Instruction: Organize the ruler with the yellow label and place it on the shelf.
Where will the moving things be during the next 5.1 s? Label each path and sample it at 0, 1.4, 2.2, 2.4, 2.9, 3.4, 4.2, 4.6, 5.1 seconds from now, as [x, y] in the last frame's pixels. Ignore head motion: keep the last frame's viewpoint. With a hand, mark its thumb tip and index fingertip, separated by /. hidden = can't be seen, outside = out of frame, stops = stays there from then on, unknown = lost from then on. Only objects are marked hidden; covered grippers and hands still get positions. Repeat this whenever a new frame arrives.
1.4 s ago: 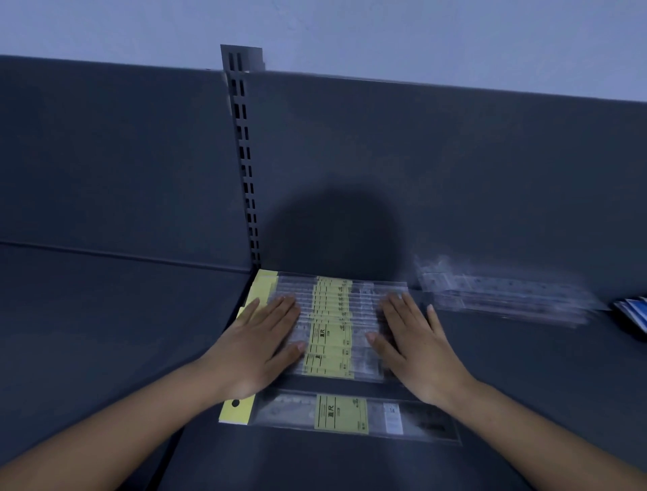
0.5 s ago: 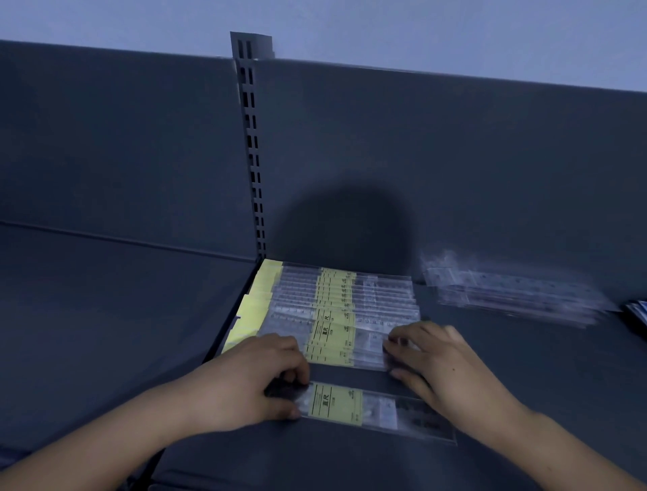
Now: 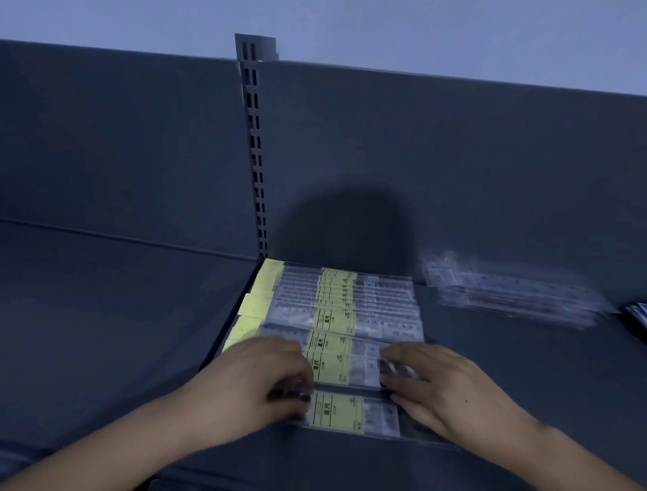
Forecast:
single yellow-label ruler: [337, 413] [336, 416] [336, 416] [336, 416] [336, 416] [336, 416] [338, 344] [332, 350] [329, 350]
bunch of yellow-label rulers: [330, 361] [329, 351] [333, 342] [333, 340] [331, 341] [330, 340] hidden hidden hidden
left hand: [316, 399]/[313, 386] [306, 355]/[304, 340] [300, 342]/[313, 326] [300, 338]/[309, 321] [310, 357]/[319, 305] [313, 365]/[325, 311] [287, 337]/[280, 335] [273, 344]/[268, 302] [275, 302]/[262, 277]
right hand: [391, 392]/[389, 394] [369, 358]/[387, 355] [384, 352]/[392, 335] [382, 349]/[386, 318] [373, 358]/[373, 320] [371, 370]/[366, 322] [387, 363]/[389, 345] [385, 373]/[384, 313] [404, 316]/[413, 286]

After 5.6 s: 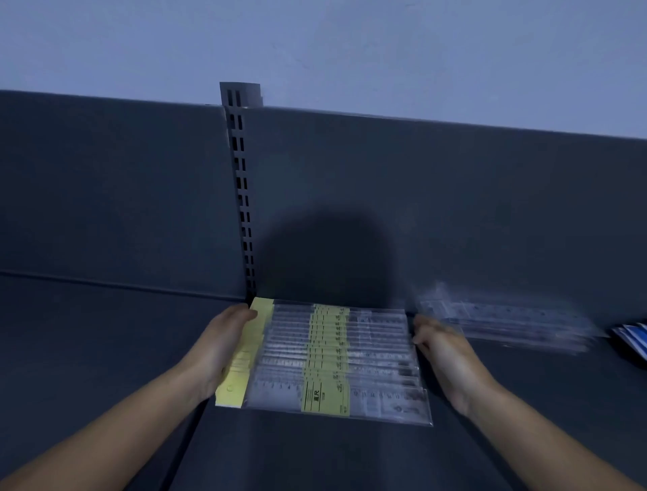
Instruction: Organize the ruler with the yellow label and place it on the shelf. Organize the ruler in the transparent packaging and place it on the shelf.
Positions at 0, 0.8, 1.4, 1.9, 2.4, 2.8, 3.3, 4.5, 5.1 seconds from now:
stack of rulers in clear packaging: [508, 321] [508, 321] [508, 321] [507, 328] [504, 325] [502, 323] [508, 324] [518, 342] [557, 384]
left hand: [258, 308]/[259, 305] [274, 288]/[280, 307] [301, 293]/[290, 272] [443, 368]/[413, 339] [488, 349]/[445, 298] [461, 316]/[418, 299] [480, 332]/[438, 299] [504, 348]/[501, 320] [503, 441]/[521, 393]
right hand: [414, 349]/[401, 337] [389, 339]/[393, 311] [432, 373]/[426, 330] [549, 358]/[531, 327] [543, 345]/[553, 301] [553, 340]/[563, 300] [544, 335]/[551, 305] [555, 361]/[545, 339] [615, 409]/[606, 392]

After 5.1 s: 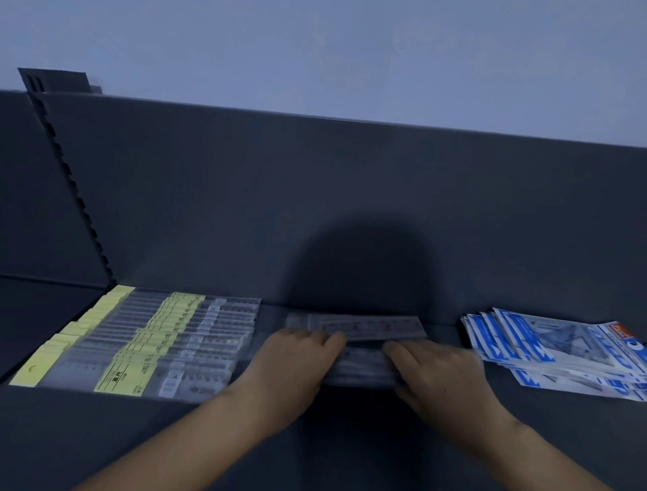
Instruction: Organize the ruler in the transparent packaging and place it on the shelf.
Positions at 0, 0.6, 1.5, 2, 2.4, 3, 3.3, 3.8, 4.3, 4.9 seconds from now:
bunch of red-marked rulers in clear sleeves: [356, 326] [356, 326] [350, 342] [352, 340] [346, 344] [342, 335] [344, 328] stops
stack of rulers in clear packaging: [359, 366] [345, 461] [342, 478] stops
left hand: [293, 421]/[323, 375] [326, 471]/[339, 426] [329, 366]/[328, 319] [322, 347]/[315, 325] [318, 343]/[315, 332] [290, 332]/[302, 321] [296, 321]/[301, 313] [330, 319]/[343, 300] [315, 328]/[326, 323] [318, 329]/[328, 331]
right hand: [398, 390]/[393, 373] [368, 477]/[333, 402] [378, 359]/[377, 333] [375, 360]/[376, 321] [381, 357]/[386, 338] [401, 356]/[389, 317] [405, 337]/[387, 312] [385, 346]/[374, 323] [403, 370]/[385, 351] [393, 357]/[385, 345]

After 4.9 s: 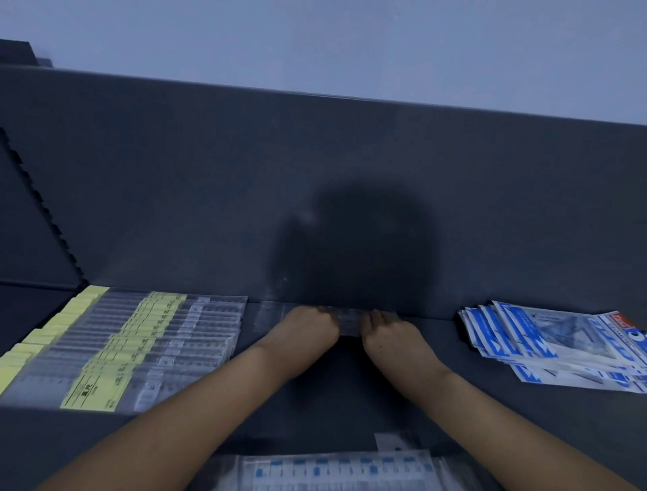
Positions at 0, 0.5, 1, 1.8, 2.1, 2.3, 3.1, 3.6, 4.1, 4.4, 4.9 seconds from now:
bunch of red-marked rulers in clear sleeves: [336, 321] [329, 330] [332, 340] [339, 337] [336, 339] [336, 340] [348, 348] [346, 363] stops
bunch of blue-marked rulers in clear sleeves: [337, 470] [337, 470] [337, 470] [337, 470] [337, 470] [337, 470] [337, 470] [337, 470] [337, 470] [343, 488] [348, 443]
stack of rulers in clear packaging: [337, 482] [337, 482] [337, 482] [337, 482] [337, 482] [337, 482] [337, 482] [337, 482] [337, 482] outside outside
left hand: [309, 328]/[320, 329] [290, 364]/[307, 334] [346, 345]/[334, 305] [335, 351]/[324, 306] [335, 352]/[316, 306] [330, 349]/[318, 305] [318, 330]/[291, 296] [313, 332]/[289, 298] [332, 452]/[329, 373] outside/[333, 458] [313, 456]/[332, 443]
right hand: [389, 354]/[380, 342] [381, 337]/[376, 332] [357, 334]/[367, 330] [358, 363]/[356, 307] [364, 362]/[360, 304] [364, 359]/[363, 305] [365, 345]/[390, 306] [360, 356]/[386, 308] outside/[358, 407] outside/[357, 464] [384, 458]/[398, 477]

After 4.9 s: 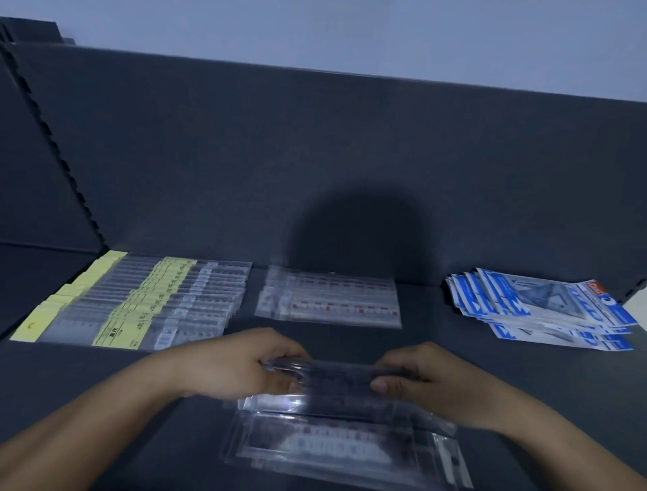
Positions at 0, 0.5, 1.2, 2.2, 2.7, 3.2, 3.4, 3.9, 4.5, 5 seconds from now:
bunch of blue-marked rulers in clear sleeves: [339, 381] [345, 324] [350, 276] [304, 266] [354, 283] [339, 344] [339, 350] [337, 347] [343, 353] [344, 346]
left hand: [307, 381]/[323, 374] [315, 345]/[306, 354] [322, 297]/[323, 308] [333, 232]/[326, 259] [325, 308]/[326, 305] [313, 343]/[309, 320] [317, 343]/[311, 325] [313, 330]/[316, 304] [312, 334]/[299, 294] [343, 368]/[348, 326]
right hand: [366, 383]/[377, 399] [384, 327]/[377, 311] [471, 236]/[466, 240] [344, 276]/[346, 239] [396, 235]/[424, 224] [390, 330]/[376, 317] [395, 368]/[375, 321] [395, 358]/[379, 349] [397, 358]/[395, 344] [398, 350]/[390, 339]

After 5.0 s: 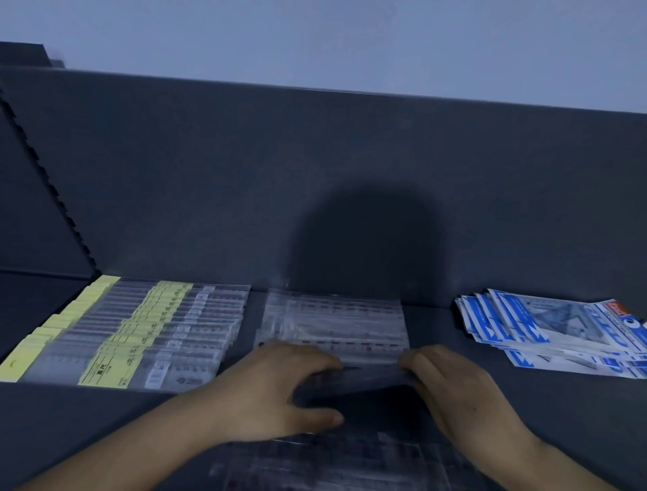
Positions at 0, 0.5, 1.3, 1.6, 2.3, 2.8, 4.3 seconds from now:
bunch of blue-marked rulers in clear sleeves: [349, 380] [351, 350] [337, 364] [334, 371] [327, 372] [322, 369] [330, 380]
left hand: [349, 413]/[353, 360] [325, 350]/[324, 356] [300, 373]/[334, 332] [328, 411]/[332, 335] [312, 376]/[297, 315] [277, 311]/[282, 316] [309, 356]/[318, 307]
right hand: [408, 385]/[399, 373] [411, 362]/[384, 344] [390, 392]/[364, 372] [361, 399]/[363, 378] [361, 376]/[377, 316] [371, 381]/[381, 314] [361, 387]/[374, 318]

